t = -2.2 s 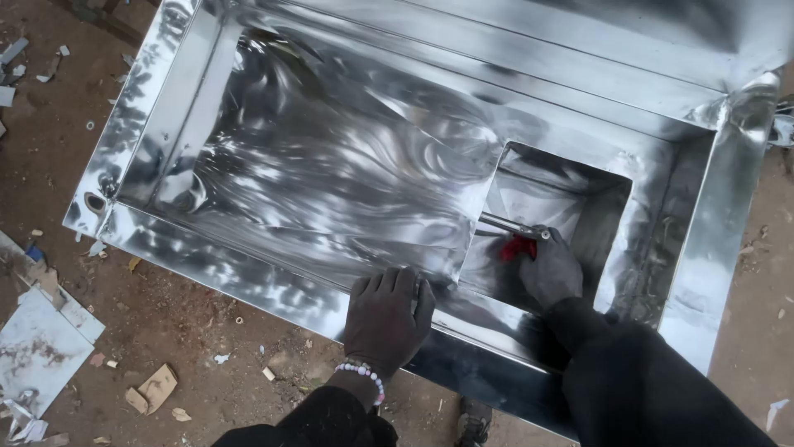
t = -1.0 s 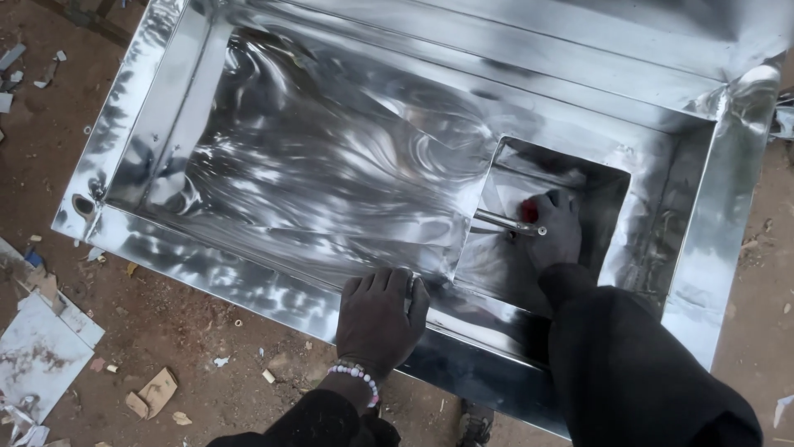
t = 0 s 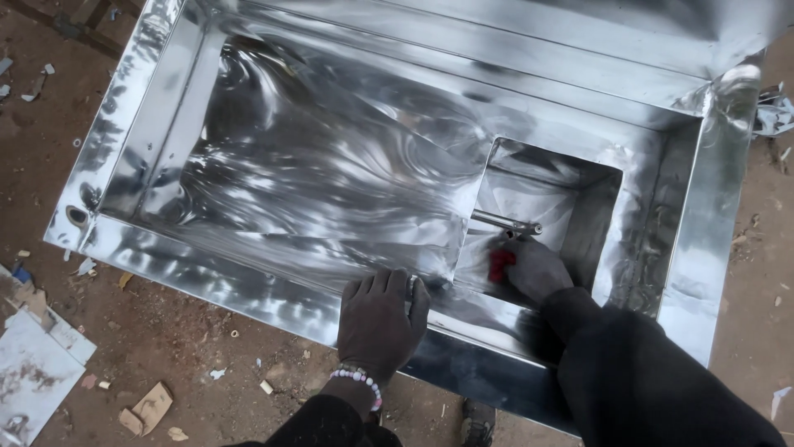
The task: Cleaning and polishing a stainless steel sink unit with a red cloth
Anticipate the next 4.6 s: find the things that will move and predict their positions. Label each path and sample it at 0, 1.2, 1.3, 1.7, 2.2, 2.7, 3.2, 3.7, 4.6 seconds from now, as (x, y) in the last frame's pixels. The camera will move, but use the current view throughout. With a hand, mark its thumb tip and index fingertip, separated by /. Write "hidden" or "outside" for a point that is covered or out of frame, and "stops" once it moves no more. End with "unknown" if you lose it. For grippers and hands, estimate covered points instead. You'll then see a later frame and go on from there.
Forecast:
red cloth: (500, 263) (487, 236) (479, 240) (513, 209) (520, 236) (496, 250) (548, 187) (500, 204) hidden
right hand: (515, 270)/(499, 263) (484, 239)/(487, 231) (479, 229)/(476, 231) (509, 225)/(521, 206) (520, 231)/(533, 228) (503, 259)/(508, 259) (547, 207)/(557, 198) (505, 230)/(493, 208) (471, 206)/(472, 204)

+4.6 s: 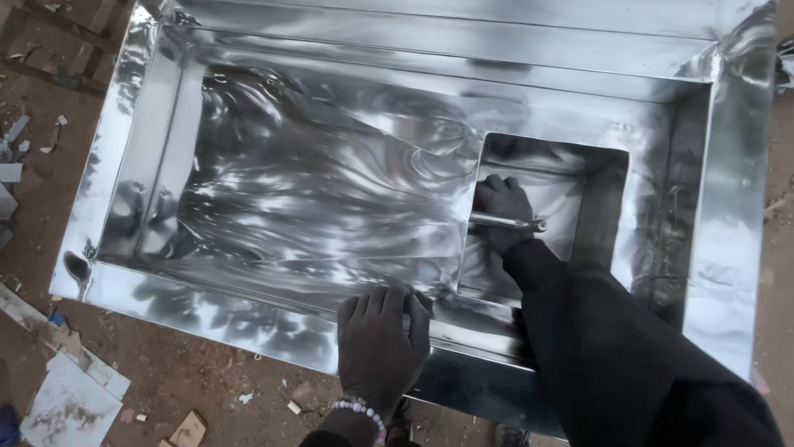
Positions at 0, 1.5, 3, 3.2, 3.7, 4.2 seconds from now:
red cloth: hidden (509, 245) (497, 150) (582, 118) (529, 115) (605, 249)
right hand: (472, 209)/(473, 208) (525, 247)/(517, 234) (504, 157)/(509, 142) (592, 122)/(579, 114) (529, 136)/(522, 133) (631, 277)/(615, 268)

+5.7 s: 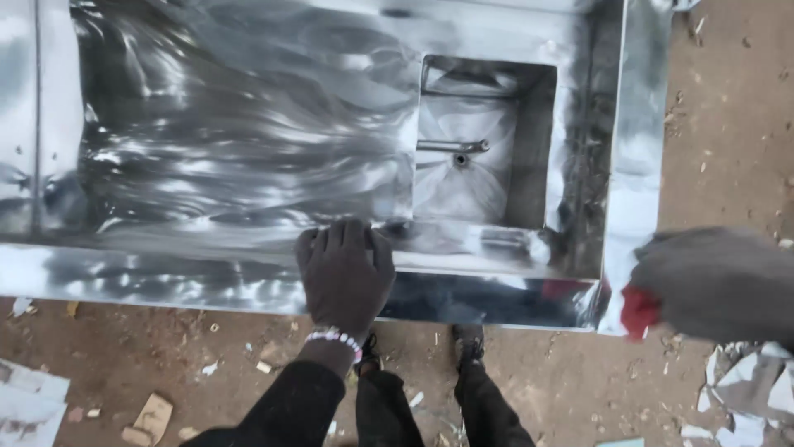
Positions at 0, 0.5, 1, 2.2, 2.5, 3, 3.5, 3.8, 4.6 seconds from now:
red cloth: (639, 310) (450, 228) (523, 268) (569, 269) (538, 244) (567, 246) (563, 256) (528, 219) (549, 253)
left hand: (374, 231)/(368, 238) (397, 233)/(392, 228) (536, 256)/(538, 240) (586, 274)/(571, 270) (546, 246)/(539, 241) (551, 244)/(546, 240) (571, 264)/(545, 264) (555, 234)/(543, 233) (558, 263)/(550, 255)
right hand: (647, 296)/(657, 279) (469, 230)/(472, 204) (666, 269)/(665, 273) (658, 263)/(621, 270) (660, 262)/(620, 269) (664, 261)/(625, 270) (660, 262)/(623, 272) stops

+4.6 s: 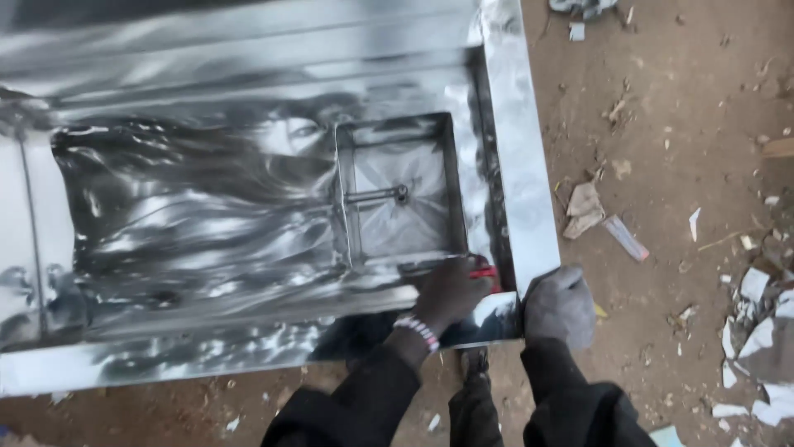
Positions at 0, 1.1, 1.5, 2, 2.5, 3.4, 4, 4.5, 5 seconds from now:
red cloth: (485, 273) (496, 276) (497, 278) (496, 278) (498, 257) (502, 274) (487, 268) (510, 273) (514, 281)
left hand: (491, 282)/(490, 273) (500, 284)/(497, 283) (497, 283)/(491, 284) (492, 282)/(491, 273) (497, 264)/(499, 257) (503, 287)/(504, 291) (501, 275)/(500, 267) (516, 282)/(513, 284) (519, 286)/(517, 275)

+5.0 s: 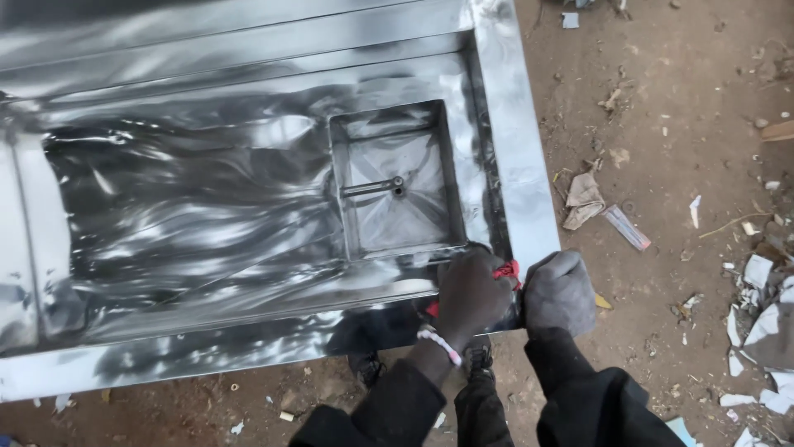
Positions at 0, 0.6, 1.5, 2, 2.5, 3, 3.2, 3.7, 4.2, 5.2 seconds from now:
red cloth: (505, 273) (493, 272) (496, 264) (481, 206) (494, 268) (497, 261) (498, 255) (491, 238) (483, 264) (467, 248)
left hand: (509, 278)/(507, 267) (509, 282)/(504, 267) (494, 278)/(499, 260) (490, 225)/(486, 203) (492, 275)/(504, 267) (500, 273)/(511, 246) (500, 271)/(507, 245) (494, 254)/(501, 223) (485, 273)/(489, 267) (472, 239)/(487, 233)

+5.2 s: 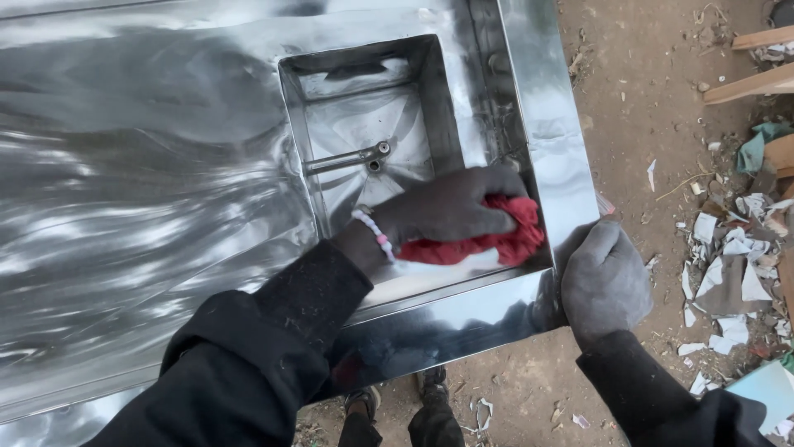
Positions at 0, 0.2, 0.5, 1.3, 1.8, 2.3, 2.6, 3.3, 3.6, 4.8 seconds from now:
red cloth: (502, 233) (474, 198) (490, 240) (518, 255) (529, 263) (516, 269) (517, 267) (515, 239) (505, 269) (533, 265)
left hand: (511, 221)/(526, 212) (488, 171)/(506, 187) (520, 205)/(512, 211) (542, 262)/(531, 252) (542, 263)/(531, 256) (541, 258)/(541, 256) (538, 261)/(531, 266) (552, 206)/(563, 207) (531, 255)/(539, 255) (544, 260)/(537, 276)

